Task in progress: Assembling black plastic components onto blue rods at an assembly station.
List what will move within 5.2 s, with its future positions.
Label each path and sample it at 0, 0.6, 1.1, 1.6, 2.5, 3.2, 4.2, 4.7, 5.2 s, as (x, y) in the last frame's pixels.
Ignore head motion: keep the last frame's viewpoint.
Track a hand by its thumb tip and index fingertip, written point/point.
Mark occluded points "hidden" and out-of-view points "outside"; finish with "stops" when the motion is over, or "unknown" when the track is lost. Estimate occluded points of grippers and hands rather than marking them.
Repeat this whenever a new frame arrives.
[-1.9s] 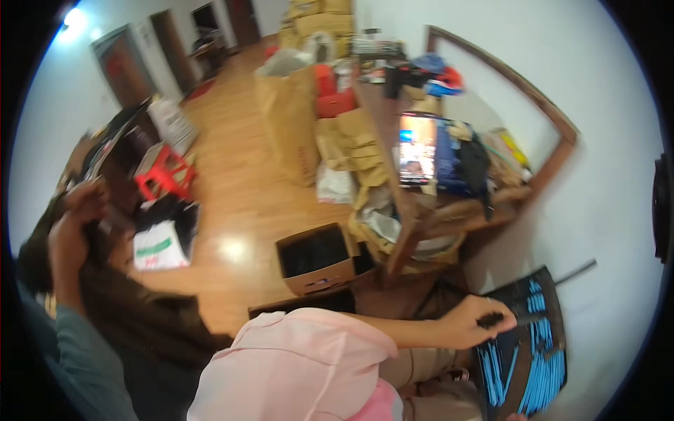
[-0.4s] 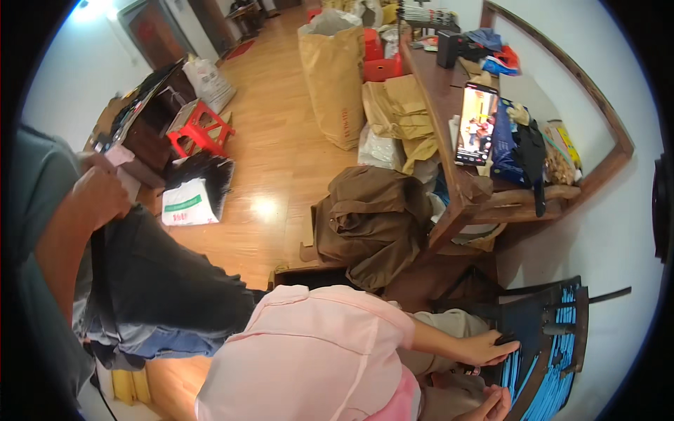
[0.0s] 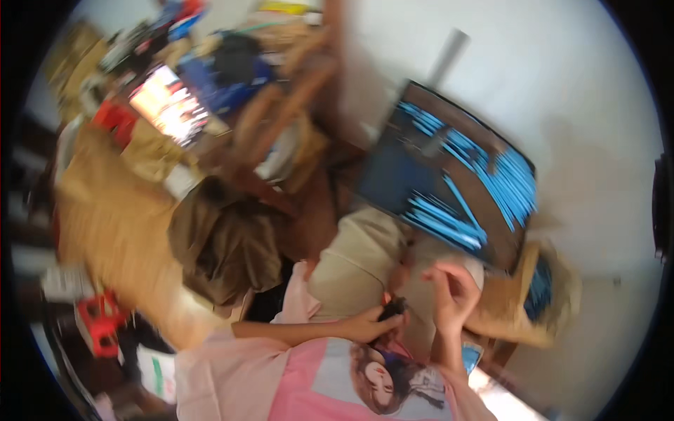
bundle of thin black plastic pieces: (392, 309) (363, 221) (407, 152) (438, 162) (447, 158) (451, 159) (451, 168) hidden hidden
blue plastic rod: (463, 203) (463, 203) (458, 199) (492, 195) (487, 188) (486, 174) (492, 182) hidden hidden
left hand: (402, 312)/(403, 326) (375, 210)/(385, 210) (430, 151)/(437, 143) (456, 164)/(456, 164) (465, 165)/(460, 162) (467, 167)/(463, 162) (464, 172)/(462, 172) (470, 179)/(468, 179) (485, 174)/(482, 156)
right hand: (435, 272)/(437, 264) (491, 261)/(495, 253) (455, 204)/(457, 195) (491, 205)/(495, 195) (483, 193)/(486, 180) (482, 182)/(486, 170) (484, 187)/(489, 176) (486, 188)/(482, 182) (490, 176)/(484, 176)

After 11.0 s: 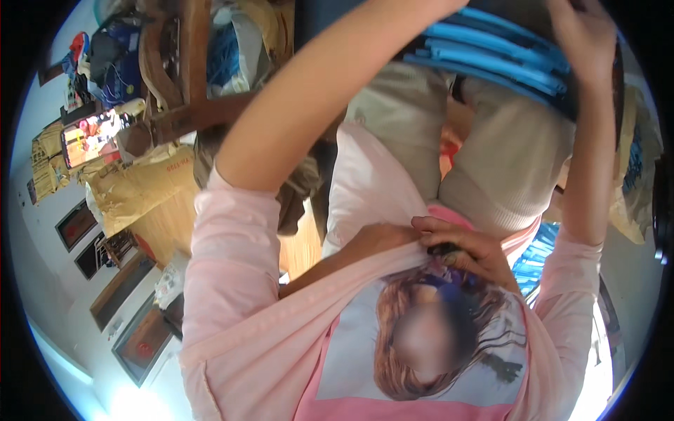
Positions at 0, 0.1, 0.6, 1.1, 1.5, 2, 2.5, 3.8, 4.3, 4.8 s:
blue plastic rod: hidden hidden hidden hidden outside (542, 29) stops
black strap with plastic buckle: hidden hidden hidden hidden hidden hidden (407, 257) (495, 270) (507, 301) (508, 311)
left hand: outside outside outside outside outside outside (411, 102)/(428, 77) (367, 221)/(357, 239) (323, 206)/(322, 231) (335, 199)/(337, 225)

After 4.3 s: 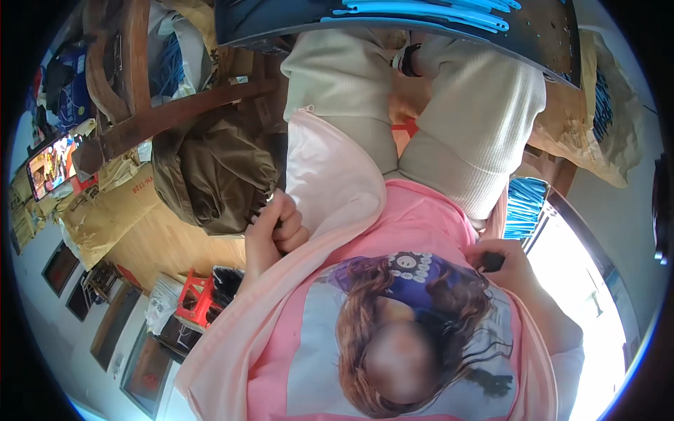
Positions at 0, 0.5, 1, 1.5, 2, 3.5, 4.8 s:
black strap with plastic buckle: (491, 261) (495, 273) (283, 193) (636, 289) (414, 192) (417, 191) (424, 195)
left hand: (272, 188)/(276, 215) (284, 179)/(291, 206) (289, 168)/(293, 193) (175, 152)/(279, 175) (374, 171)/(381, 154) (377, 154)/(384, 142) (406, 156)/(405, 150)
right hand: (468, 269)/(467, 257) (475, 278)/(467, 269) (499, 249)/(490, 247) (613, 261)/(603, 222) (429, 207)/(418, 181) (422, 217)/(425, 194) (417, 210)/(416, 172)

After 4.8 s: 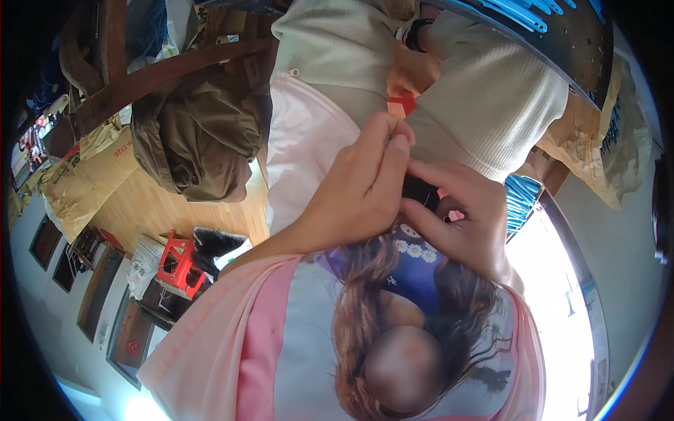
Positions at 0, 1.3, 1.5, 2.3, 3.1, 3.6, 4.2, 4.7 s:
left hand: (403, 147)/(403, 139) outside outside (522, 139)/(511, 132) (360, 44)/(333, 47) (313, 88)/(298, 98) (348, 68)/(325, 78) (293, 100)/(276, 107)
right hand: (408, 207)/(412, 167) (561, 86)/(560, 90) (497, 124)/(511, 117) (476, 112)/(527, 121) (388, 115)/(397, 110) (361, 145)/(356, 124) (371, 128)/(351, 103) (345, 134)/(333, 104)

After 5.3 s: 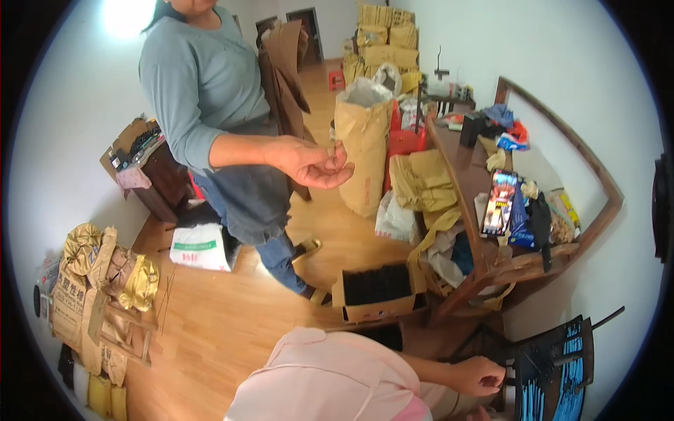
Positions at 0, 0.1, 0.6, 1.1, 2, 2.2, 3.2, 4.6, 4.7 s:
bundle of thin black plastic pieces: (535, 356) (535, 356) (535, 356) (535, 356) hidden hidden (534, 368) (579, 380) (574, 380)
left hand: (495, 391)/(490, 385) (496, 389)/(491, 383) (501, 381)/(495, 376) (500, 375)/(494, 371) (521, 391)/(519, 389) (524, 377)/(526, 376) (531, 364)/(539, 363) (572, 386)/(573, 381) (566, 383)/(568, 378)
right hand: (470, 420)/(480, 411) (473, 416)/(484, 406) (469, 409)/(477, 399) (468, 404)/(477, 394) outside/(501, 419) outside outside (573, 420)/(568, 419) outside

